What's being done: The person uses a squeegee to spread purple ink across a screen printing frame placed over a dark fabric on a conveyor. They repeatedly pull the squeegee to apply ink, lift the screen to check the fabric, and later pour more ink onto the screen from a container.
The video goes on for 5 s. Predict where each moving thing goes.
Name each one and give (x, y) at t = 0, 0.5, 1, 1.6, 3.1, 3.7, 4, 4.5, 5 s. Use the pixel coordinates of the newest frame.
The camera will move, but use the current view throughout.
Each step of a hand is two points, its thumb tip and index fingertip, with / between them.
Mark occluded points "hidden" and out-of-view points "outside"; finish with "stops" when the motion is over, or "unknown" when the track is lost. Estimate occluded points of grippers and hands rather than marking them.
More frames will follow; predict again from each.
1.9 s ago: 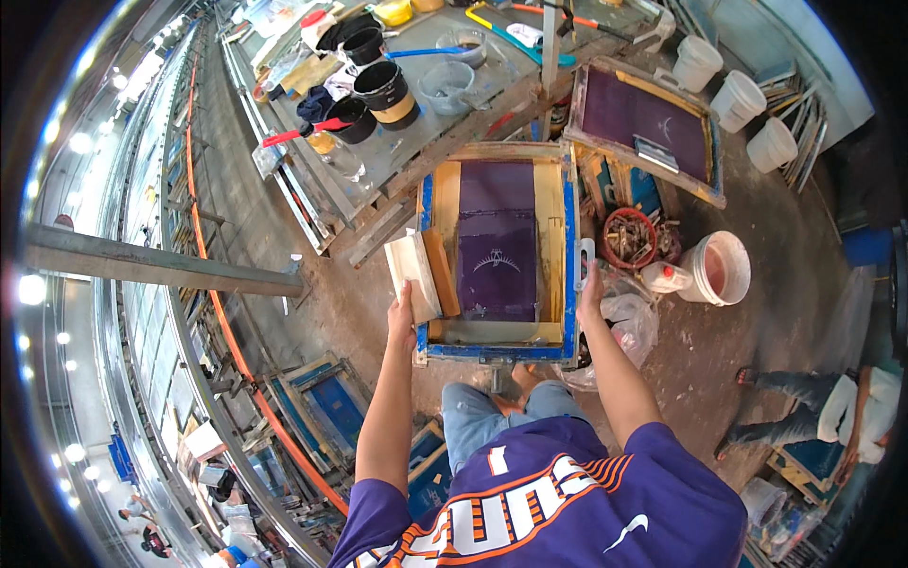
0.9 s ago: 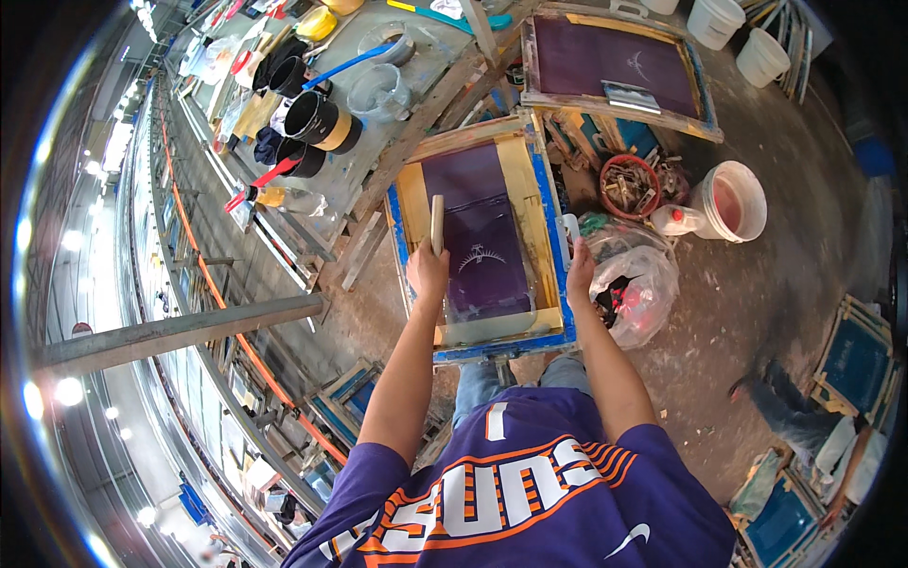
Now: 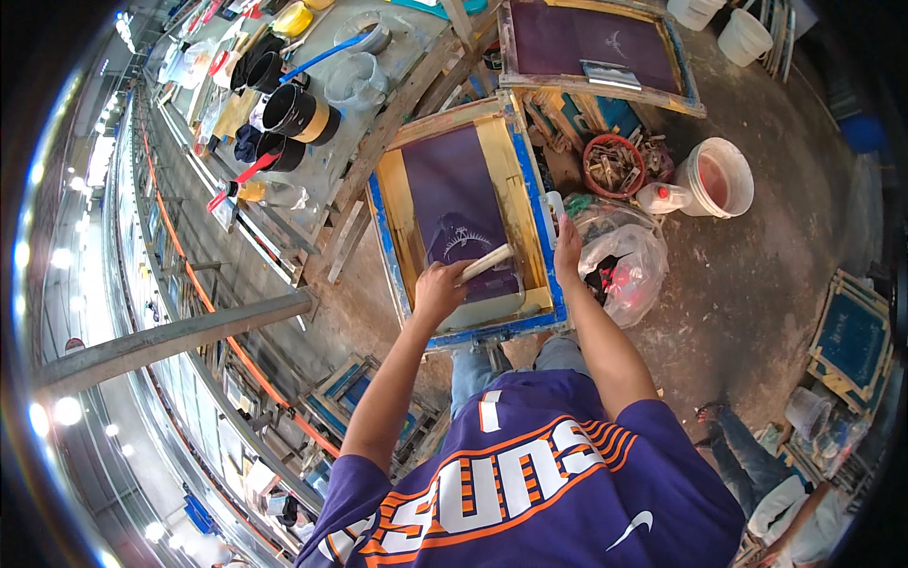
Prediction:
wooden squeegee: (484, 263) (488, 303) (480, 354) (448, 288) (384, 286) stops
translucent plastic ink tub: (356, 82) (356, 82) (356, 82) (356, 82) (370, 78) (381, 82) (384, 84) (406, 177) (465, 319)
metal ink spatula: hidden hidden hidden hidden (394, 80) (429, 92) (433, 85) (483, 187) (535, 332)
left hand: (461, 284)/(474, 261) (463, 306)/(484, 295) (476, 372)/(490, 352) (462, 311)/(455, 307) (397, 298)/(397, 293) (368, 314)/(353, 309) (391, 258)/(363, 246) (427, 229)/(371, 188) (490, 355)/(438, 305)
right hand: (566, 216)/(554, 217) (569, 213)/(558, 214) (580, 216)/(564, 217) (573, 212)/(560, 213) (390, 114)/(407, 81) (386, 111)/(408, 83) (393, 108)/(410, 76) (440, 215)/(448, 188) (547, 330)/(526, 326)

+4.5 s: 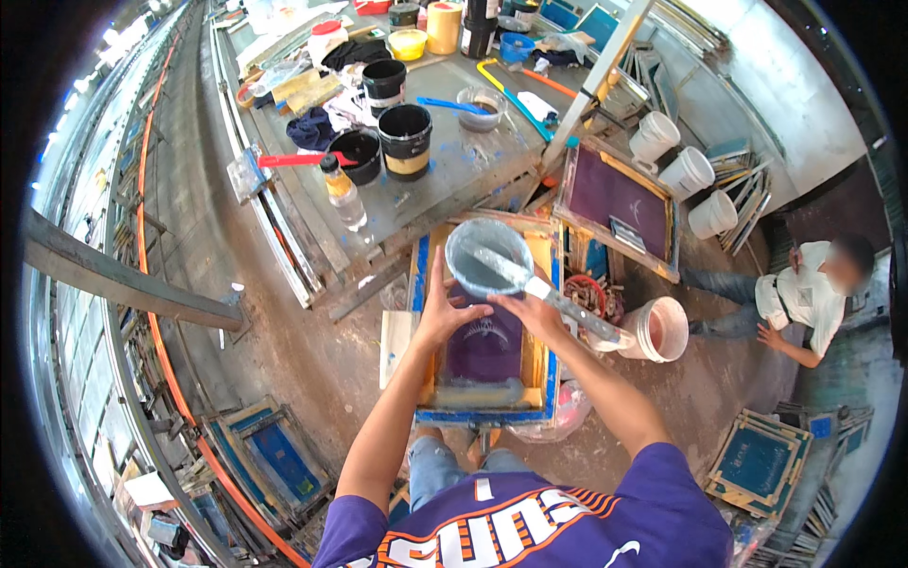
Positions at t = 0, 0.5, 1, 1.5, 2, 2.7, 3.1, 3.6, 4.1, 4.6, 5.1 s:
translucent plastic ink tub: (488, 258) (505, 403) (488, 410) (485, 396) (454, 394) (469, 377) (497, 311) (460, 154) stops
metal ink spatula: (546, 294) (555, 420) (546, 421) (564, 415) (531, 390) (558, 392) (551, 314) (502, 136) (492, 139) (489, 129) (489, 129)
clear bottle with black cap and yellow tape: (343, 196) (343, 196) (343, 196) (343, 196) (343, 196) (343, 196) (343, 196) (343, 196) (343, 196) (343, 196) (474, 314)
left hand: (491, 311)/(437, 249) (507, 434)/(468, 381) (464, 424)/(458, 383) (452, 405)/(467, 367) (446, 418)/(421, 370) (466, 404)/(438, 356) (493, 343)/(470, 290) (482, 188)/(432, 165) (419, 345)/(411, 325) (359, 211)/(329, 193) (495, 346)/(479, 318)
right hand: (496, 303)/(502, 282) (580, 415)/(550, 413) (569, 434)/(559, 413) (585, 427)/(577, 407) (553, 398)/(549, 392) (585, 390)/(571, 377) (586, 319)/(587, 316) (527, 128)/(528, 133) (520, 112)/(522, 119) (543, 189)/(537, 191) (470, 359)/(487, 299)

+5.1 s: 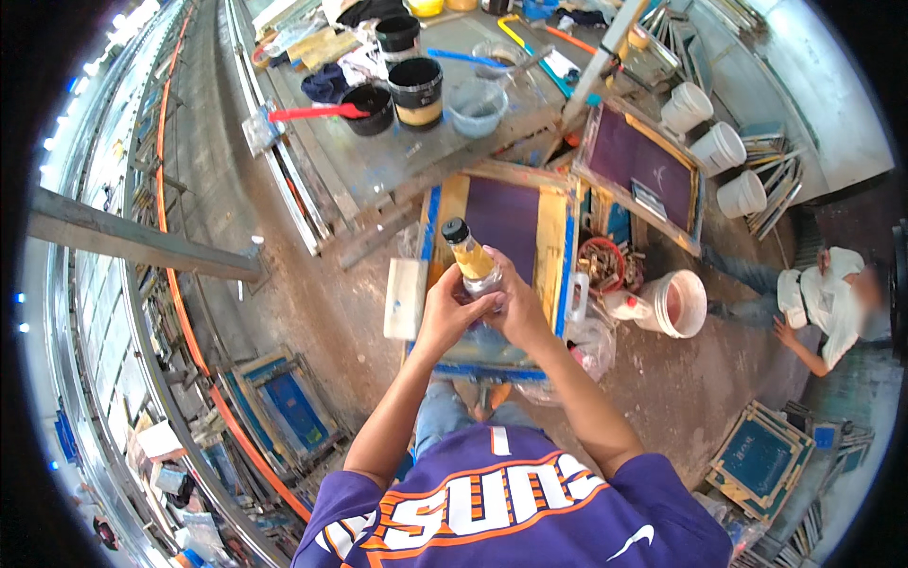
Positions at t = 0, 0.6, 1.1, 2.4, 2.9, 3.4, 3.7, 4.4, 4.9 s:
wooden squeegee: (407, 298) (407, 298) (407, 298) (407, 298) (407, 298) (409, 299) (416, 306) (533, 328) (445, 324)
clear bottle with black cap and yellow tape: (475, 264) (541, 366) (530, 359) (510, 287) (388, 131) stops
left hand: (499, 300)/(485, 270) (431, 431)/(414, 421) (429, 478)/(423, 476) (412, 453)/(408, 448) (385, 401)/(382, 394) (403, 319)/(397, 310) (411, 327)/(407, 317) (522, 338)/(506, 325) (442, 330)/(424, 318)
right hand: (473, 311)/(492, 251) (550, 377)/(559, 338) (550, 359)/(551, 335) (500, 296)/(511, 261) (386, 155)/(406, 126) (460, 205)/(473, 183) (547, 398)/(547, 393) (575, 446)/(572, 444) (550, 435)/(549, 434)

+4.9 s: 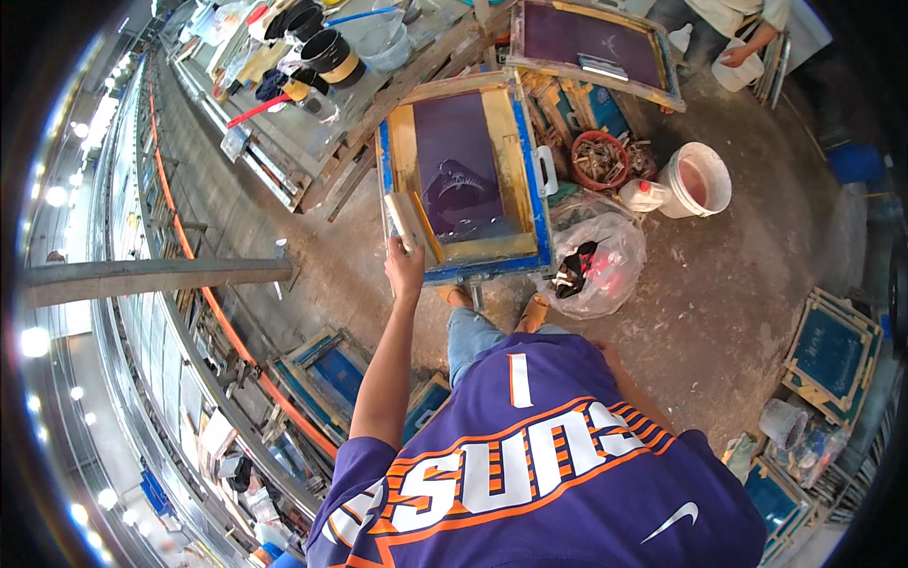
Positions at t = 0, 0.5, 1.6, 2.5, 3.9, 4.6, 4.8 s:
wooden squeegee: (404, 227) (477, 214) (439, 237) (400, 221) (470, 203) (395, 228) (439, 221)
left hand: (424, 245)/(405, 239) (479, 235)/(462, 228) (412, 261)/(415, 243) (408, 246)/(401, 243) (474, 228)/(464, 224) (403, 249)/(394, 247) (446, 239)/(435, 237)
right hand: (586, 341)/(586, 341) (608, 346)/(608, 346) (597, 347)/(597, 347) (596, 349)/(595, 350) (594, 337)/(593, 336) stops

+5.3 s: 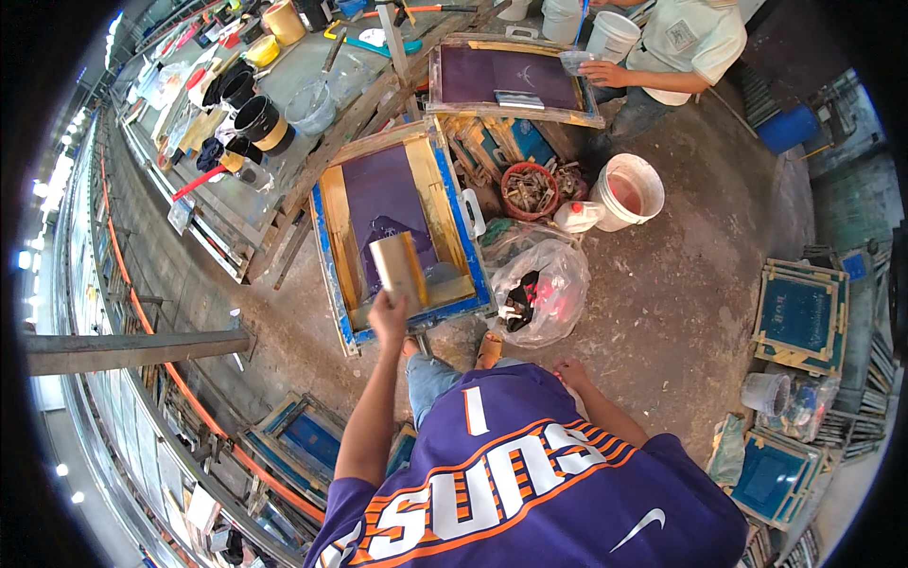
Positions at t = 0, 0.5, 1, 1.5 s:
wooden squeegee: (399, 271) (414, 261) (349, 282) (427, 247)
left hand: (401, 295)/(393, 294) (417, 285)/(407, 281) (361, 302)/(353, 303) (438, 271)/(426, 267)

